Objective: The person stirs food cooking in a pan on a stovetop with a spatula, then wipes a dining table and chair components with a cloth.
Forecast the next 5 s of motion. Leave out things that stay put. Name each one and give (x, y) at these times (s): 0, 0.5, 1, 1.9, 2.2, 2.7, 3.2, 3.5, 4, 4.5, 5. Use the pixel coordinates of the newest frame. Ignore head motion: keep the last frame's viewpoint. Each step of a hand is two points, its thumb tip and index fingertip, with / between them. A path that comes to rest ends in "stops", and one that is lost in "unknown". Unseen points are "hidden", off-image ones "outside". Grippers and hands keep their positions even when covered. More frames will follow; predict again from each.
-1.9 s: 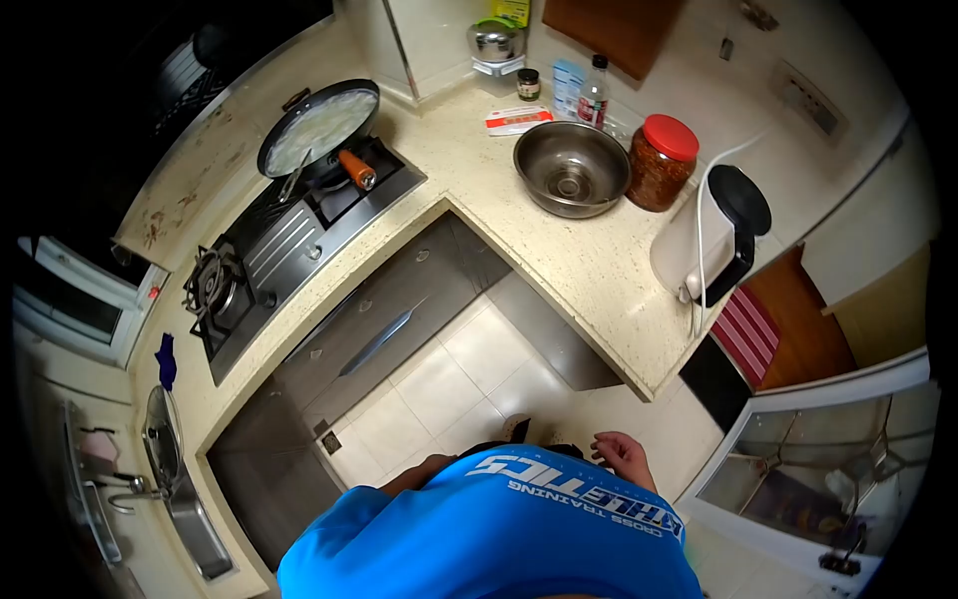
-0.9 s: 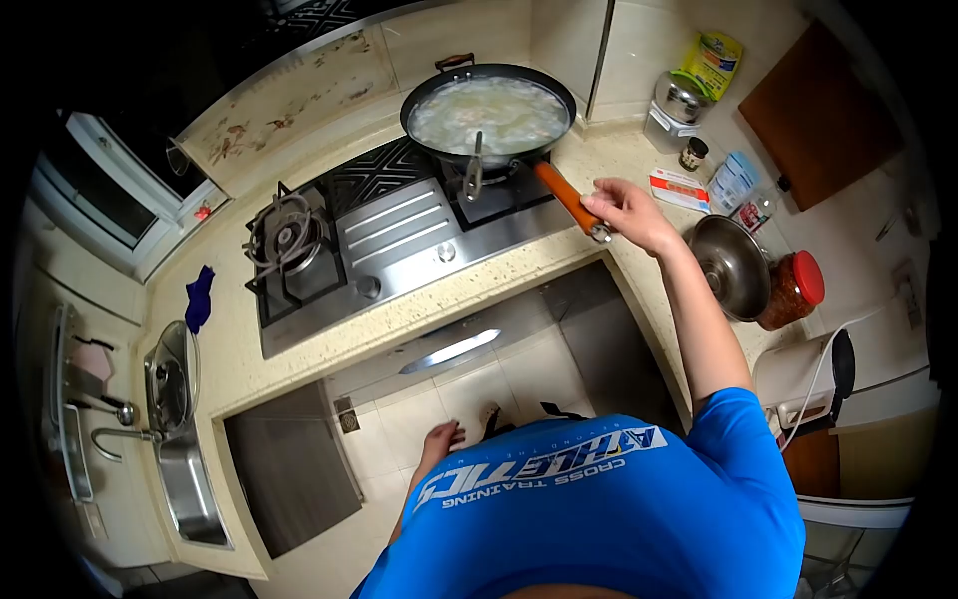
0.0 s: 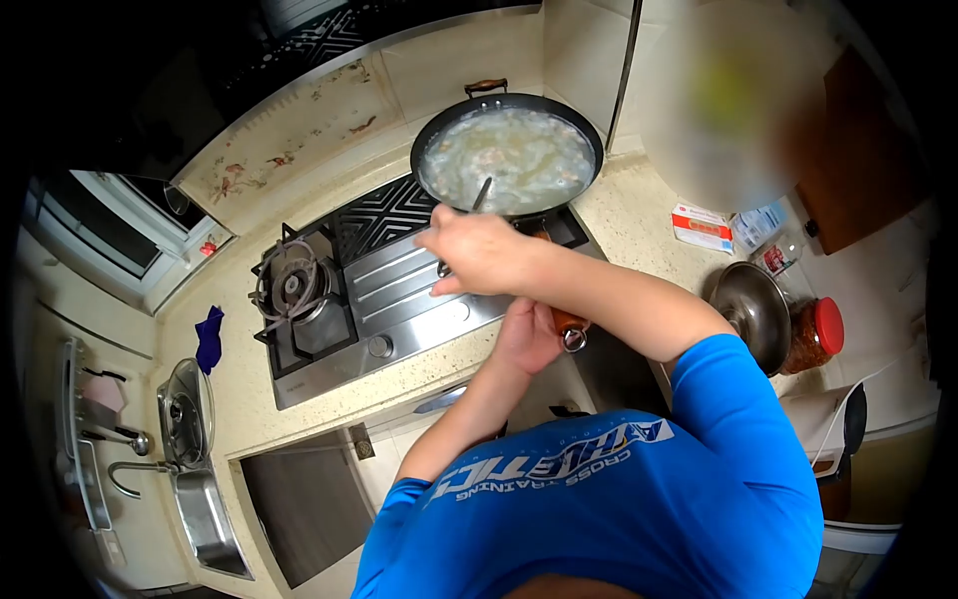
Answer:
metal spatula: (481, 198) (531, 162) (573, 173) (600, 191) (580, 192) (531, 160) (506, 169) (524, 177) (555, 185) (583, 172) (534, 150)
left hand: (537, 273)/(570, 275) (526, 284)/(532, 289) (488, 282)/(502, 286) (451, 286)/(474, 290) (483, 293)/(502, 295) (468, 285)/(491, 289) (432, 259)/(486, 283) (476, 312)/(459, 301) (467, 317)/(459, 299) (469, 321)/(465, 299) (431, 280)/(480, 280)
right hand: (440, 287)/(436, 249) (569, 180)/(554, 163) (624, 194)/(623, 176) (658, 207)/(650, 193) (633, 218)/(630, 207) (577, 184)/(572, 175) (568, 191)/(555, 182) (591, 193)/(582, 185) (626, 199)/(625, 195) (652, 183)/(649, 183) (588, 168)/(582, 158)

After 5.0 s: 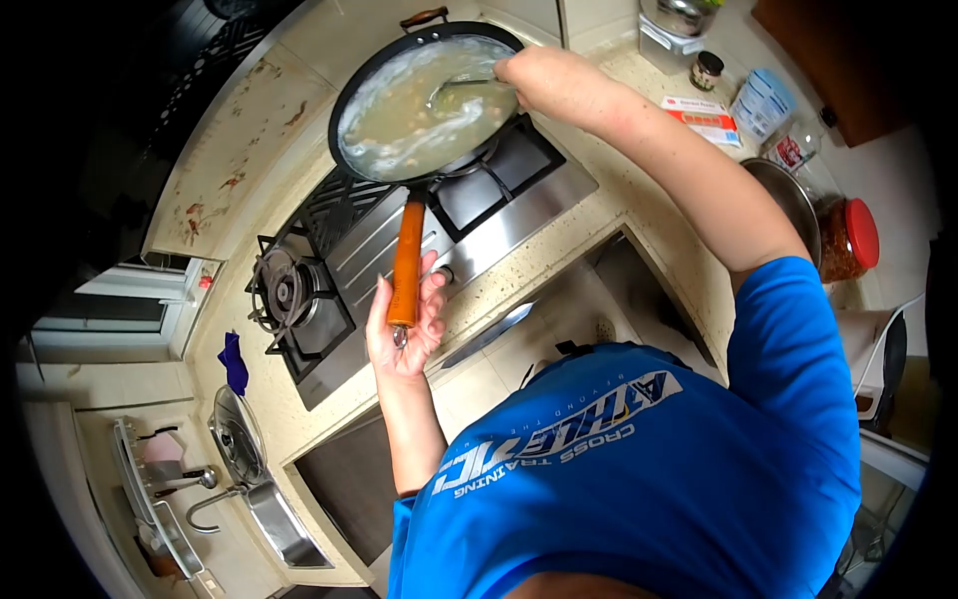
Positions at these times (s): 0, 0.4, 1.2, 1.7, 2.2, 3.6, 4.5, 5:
metal spatula: (467, 82) (415, 96) (504, 137) (492, 101) (452, 68) (478, 121) (479, 78) (486, 129)
right hand: (524, 89)/(514, 80) (470, 101)/(459, 100) (583, 151)/(567, 136) (553, 117)/(547, 117) (507, 69)/(508, 58) (553, 89)/(559, 104) (523, 77)/(525, 77) (520, 109)/(527, 124)

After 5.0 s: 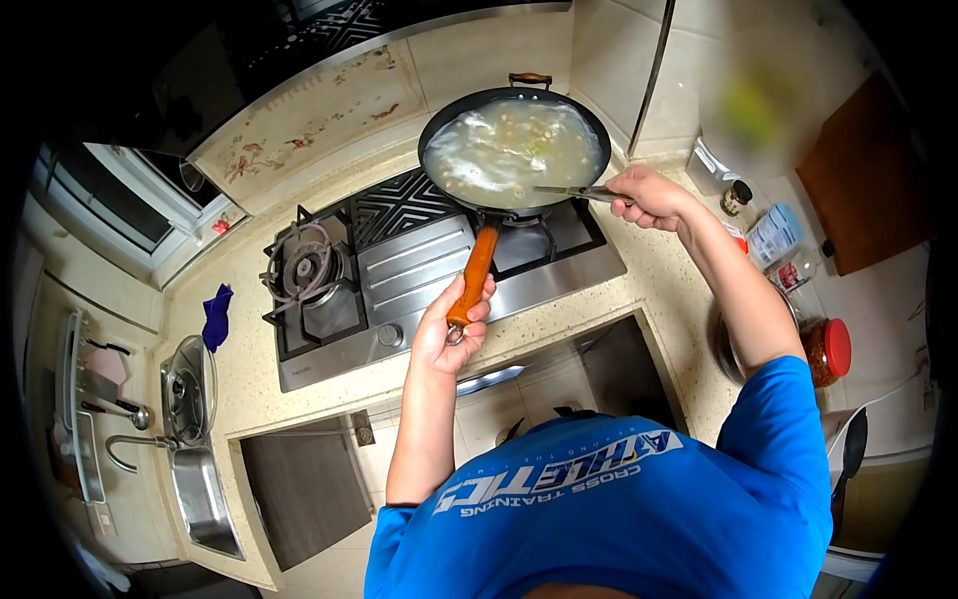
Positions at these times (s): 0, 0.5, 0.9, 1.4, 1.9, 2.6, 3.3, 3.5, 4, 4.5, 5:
metal spatula: (576, 190) (562, 164) (589, 109) (601, 162) (594, 192) (583, 120) (562, 154) (564, 178) (557, 184) (586, 109) (606, 171)
right hand: (608, 184)/(609, 198) (638, 170)/(643, 184) (647, 143)/(643, 131) (647, 175)/(646, 182) (636, 184)/(637, 200) (653, 148)/(644, 138) (600, 166)/(595, 159) (595, 178)/(587, 186) (631, 182)/(635, 192) (646, 145)/(643, 130) (646, 178)/(642, 183)

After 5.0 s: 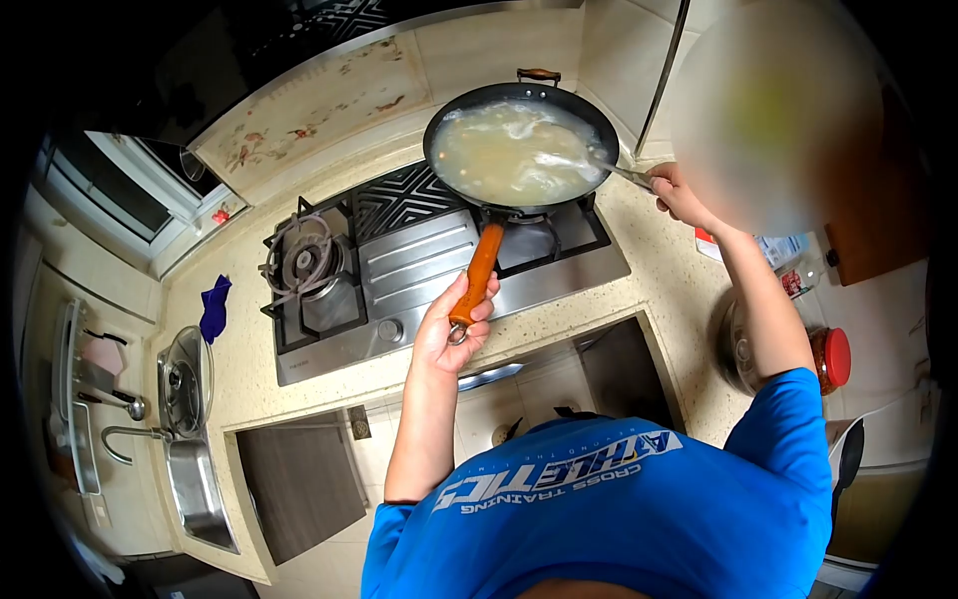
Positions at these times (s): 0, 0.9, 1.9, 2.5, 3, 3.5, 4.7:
metal spatula: (615, 171) (566, 189) (572, 140) (562, 172) (572, 163) (649, 147) (546, 144)
right hand: (655, 180)/(651, 184) (655, 194)/(644, 200) (600, 161)/(600, 156) (596, 167)/(600, 179) (657, 177)/(646, 182) (746, 182)/(729, 155) (572, 164)/(571, 151)

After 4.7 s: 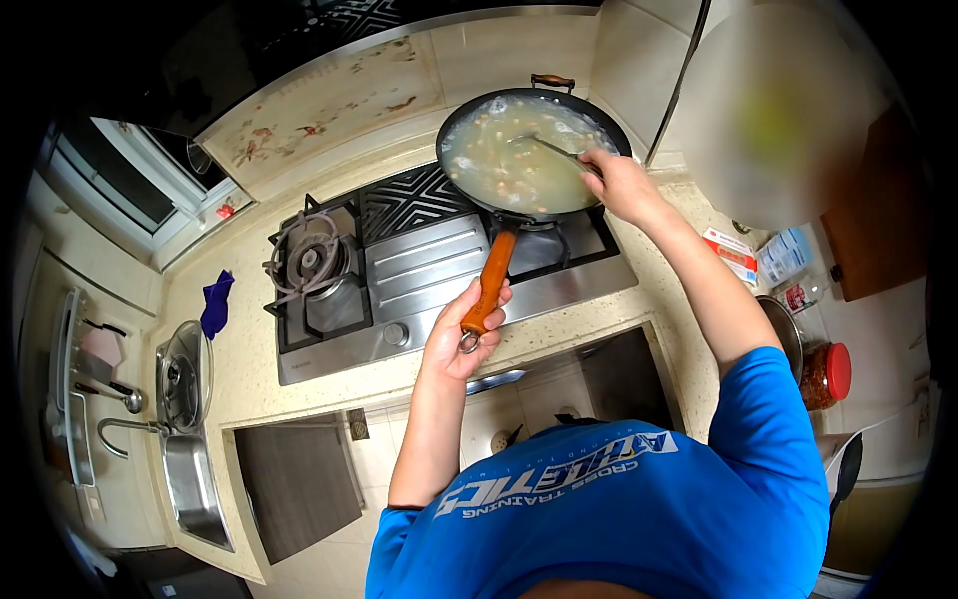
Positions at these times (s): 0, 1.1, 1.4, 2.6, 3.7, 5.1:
metal spatula: (560, 151) (608, 217) (600, 228) (598, 228) (598, 228) hidden
left hand: (473, 282)/(503, 282) (471, 280)/(503, 283) (471, 280)/(502, 283) (451, 434)/(446, 428) (541, 478)/(536, 462) (702, 559)/(713, 550)
right hand: (587, 174)/(586, 160) (657, 249)/(650, 234) (627, 270)/(623, 236) (546, 409)/(541, 402) (635, 528)/(630, 515) (728, 585)/(728, 577)

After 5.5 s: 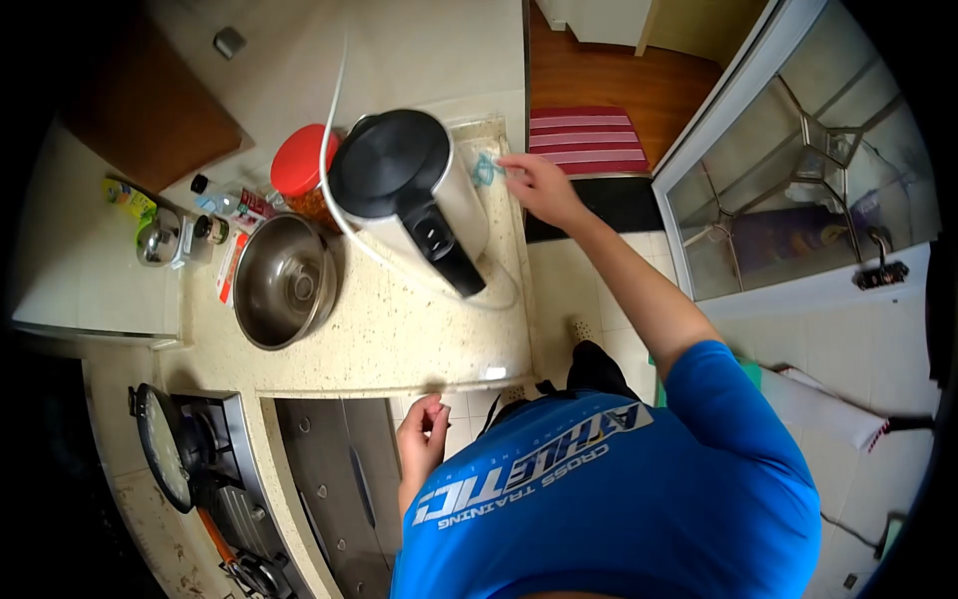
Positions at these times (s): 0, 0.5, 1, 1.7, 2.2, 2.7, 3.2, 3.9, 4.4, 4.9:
white and blue cloth: (484, 168) (493, 186) (452, 163) (574, 332) (658, 266) (731, 166) (671, 72) (601, 3) outside outside
left hand: (445, 410)/(438, 399) (511, 355)/(500, 347) (544, 379)/(529, 372) (531, 447)/(521, 445) (579, 373)/(562, 370) (614, 255)/(595, 255) (535, 73)/(520, 78) (520, 35)/(510, 42) (530, 38)/(524, 47) (483, 30)/(480, 39)
right hand: (507, 181)/(500, 161) (520, 195)/(506, 194) (471, 157)/(460, 158) (589, 334)/(573, 325) (674, 272)/(661, 259) (739, 162)/(731, 156) (675, 62)/(669, 64) outside outside outside

